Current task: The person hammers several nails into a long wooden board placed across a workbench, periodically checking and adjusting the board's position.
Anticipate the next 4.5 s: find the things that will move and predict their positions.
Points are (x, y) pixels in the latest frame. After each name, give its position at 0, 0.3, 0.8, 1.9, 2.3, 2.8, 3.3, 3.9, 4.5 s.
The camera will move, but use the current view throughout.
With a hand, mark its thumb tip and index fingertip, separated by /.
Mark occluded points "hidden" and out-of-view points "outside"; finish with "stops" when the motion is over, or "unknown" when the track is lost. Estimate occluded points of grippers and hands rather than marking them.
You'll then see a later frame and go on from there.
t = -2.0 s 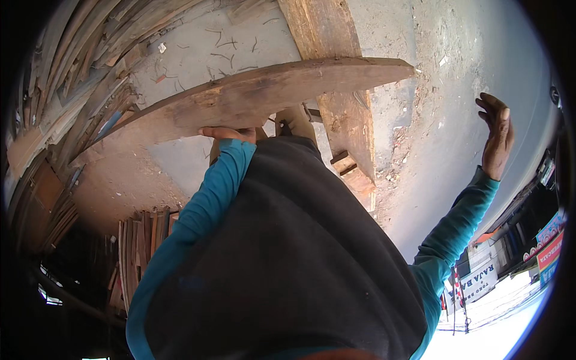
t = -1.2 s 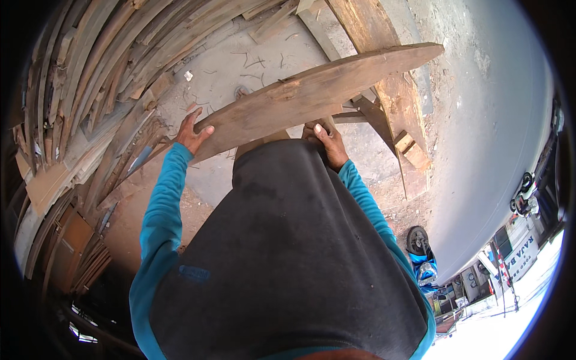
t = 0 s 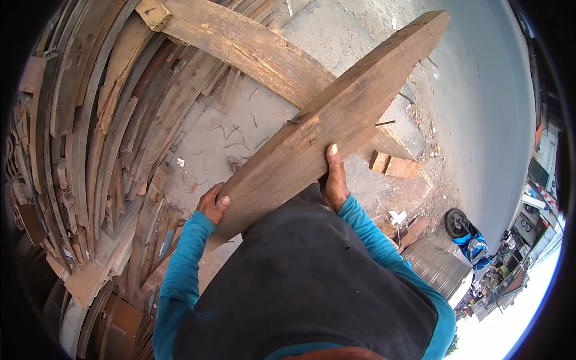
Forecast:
long wooden board with nails: (275, 171) (312, 137) (237, 182) (209, 212) stops
claw hammer with dark handle: hidden hidden (36, 213) (34, 213) (63, 293) (335, 269) (342, 261) (371, 284) (332, 247)
left hand: (228, 198)/(221, 184) (283, 130)/(257, 121) (217, 195)/(198, 197) (37, 184)/(42, 175) (103, 246)/(92, 229) (312, 273)/(313, 252) (242, 177)/(221, 149) (254, 165)/(244, 131) (254, 175)/(233, 145)
right hand: (333, 146)/(319, 141) (412, 78)/(381, 85) (387, 138)/(396, 133) (281, 203)/(293, 193) (257, 226)/(265, 206) (348, 245)/(335, 238) (354, 250)/(349, 246) (362, 267)/(363, 259) (325, 232)/(321, 225)

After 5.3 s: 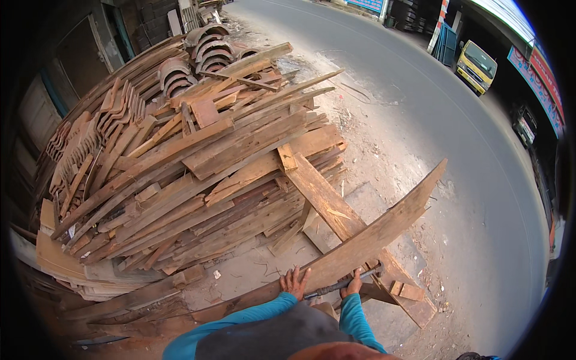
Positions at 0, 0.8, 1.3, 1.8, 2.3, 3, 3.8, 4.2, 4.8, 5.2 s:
long wooden board with nails: (311, 276) (310, 275) (303, 273) (270, 286) (306, 258) (313, 251) (390, 195) (388, 200) (387, 207) (385, 207)
claw hammer with dark handle: (342, 284) (347, 282) (345, 281) (355, 274) (347, 273) (416, 256) (493, 219) (491, 172) (475, 155) (475, 156)
left hand: (302, 290)/(309, 270) (302, 297)/(309, 262) (291, 291)/(302, 255) (299, 279)/(311, 252) (289, 285)/(285, 252) (292, 274)/(284, 245) (390, 209)/(390, 180) stops
right hand: (361, 267)/(352, 265) (359, 264)/(351, 264) (357, 259)/(349, 262) (356, 246)/(350, 251) (347, 255)/(347, 256) (419, 244)/(418, 241) (503, 211)/(496, 207) (504, 160)/(496, 161) (489, 141)/(483, 146) (489, 143)/(483, 147)

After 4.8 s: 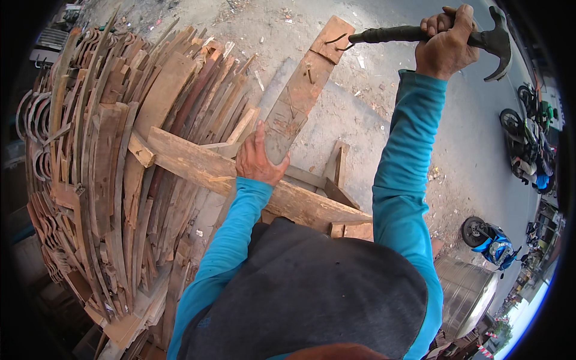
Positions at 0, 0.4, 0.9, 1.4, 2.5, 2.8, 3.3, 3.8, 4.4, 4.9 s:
long wooden board with nails: (277, 142) (275, 143) (271, 172) (284, 140) (262, 159) (261, 166) (260, 164) (263, 181) stops
claw hammer with dark handle: (430, 34) (432, 34) (424, 34) (427, 45) (427, 75) (414, 77) (401, 87) (441, 103) (430, 84) (420, 68)
left hand: (283, 155)/(259, 121) (283, 155)/(258, 121) (323, 84)/(307, 47) (348, 60)/(334, 43) (343, 60)/(352, 29) (337, 59)/(345, 35) (341, 62)/(351, 29) (302, 127)/(274, 82) (301, 126)/(278, 90) (303, 127)/(278, 88)
right hand: (472, 9)/(453, 14) (471, 11)/(453, 15) (455, 8)/(439, 17) (480, 37)/(461, 38) (471, 93)/(446, 86) (459, 135)/(435, 92) (425, 141)/(413, 103) (505, 166)/(487, 116) (504, 143)/(473, 88) (494, 88)/(453, 60)

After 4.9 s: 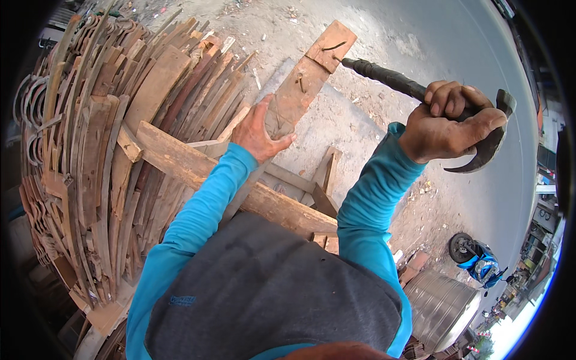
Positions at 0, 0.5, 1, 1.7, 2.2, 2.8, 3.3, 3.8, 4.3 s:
claw hammer with dark handle: (421, 93) (381, 104) (371, 112) (392, 117) (440, 100) (402, 116) (372, 118) (355, 122) (358, 129)
right hand: (501, 128)/(461, 88) (429, 143)/(407, 122) (383, 101)/(371, 97) (380, 120)/(382, 123) (426, 90)/(431, 92) (389, 110)/(397, 115) (375, 115)/(385, 119) (360, 123)/(370, 126) (348, 125)/(357, 128)

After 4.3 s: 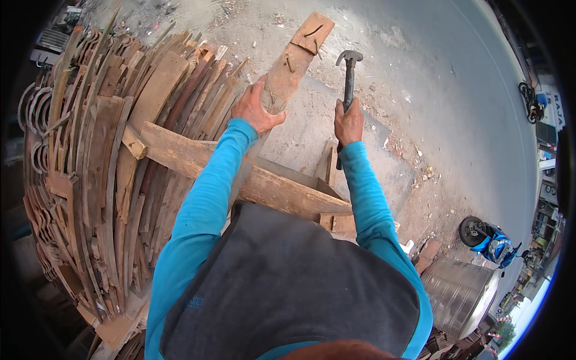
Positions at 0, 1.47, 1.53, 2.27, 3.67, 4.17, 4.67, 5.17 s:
long wooden board with nails: (247, 166) (240, 173) (239, 172) (238, 172) (206, 213) stops
claw hammer with dark handle: (347, 103) (381, 104) (391, 104) (338, 112) (352, 288) (345, 298) (384, 317) (417, 279)
left hand: (281, 113)/(262, 78) (278, 113)/(260, 79) (278, 112)/(260, 78) (276, 112)/(258, 80) (311, 129)/(293, 90) (340, 249)/(347, 236) (371, 210)/(358, 192) (357, 208)/(351, 195)
right hand: (338, 100)/(347, 103) (380, 93)/(379, 97) (381, 93)/(379, 95) (330, 107)/(334, 111) (350, 282)/(347, 283) (340, 302)/(342, 300) (382, 319)/(381, 317) (416, 281)/(414, 278)

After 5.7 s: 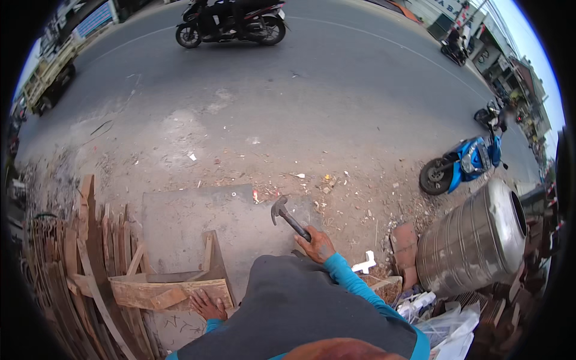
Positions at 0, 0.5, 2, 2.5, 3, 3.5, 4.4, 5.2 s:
long wooden board with nails: (108, 306) (108, 306) (108, 306) (108, 306) (108, 306) (100, 295) (94, 287) (97, 289)
claw hammer with dark handle: (302, 233) (243, 181) (159, 202) (133, 219) (140, 249) (136, 240) (95, 238) (116, 238)
left hand: (219, 299)/(200, 290) (229, 303)/(208, 296) (168, 242)/(175, 235) (155, 257)/(159, 250) (155, 284)/(158, 277) (145, 277)/(149, 272) (93, 276)/(96, 266) (123, 287)/(118, 278)
right hand: (296, 238)/(305, 236) (246, 187)/(250, 180) (160, 204)/(156, 209) (107, 198)/(103, 197) (86, 174)/(89, 172) (91, 181)/(95, 178) stops

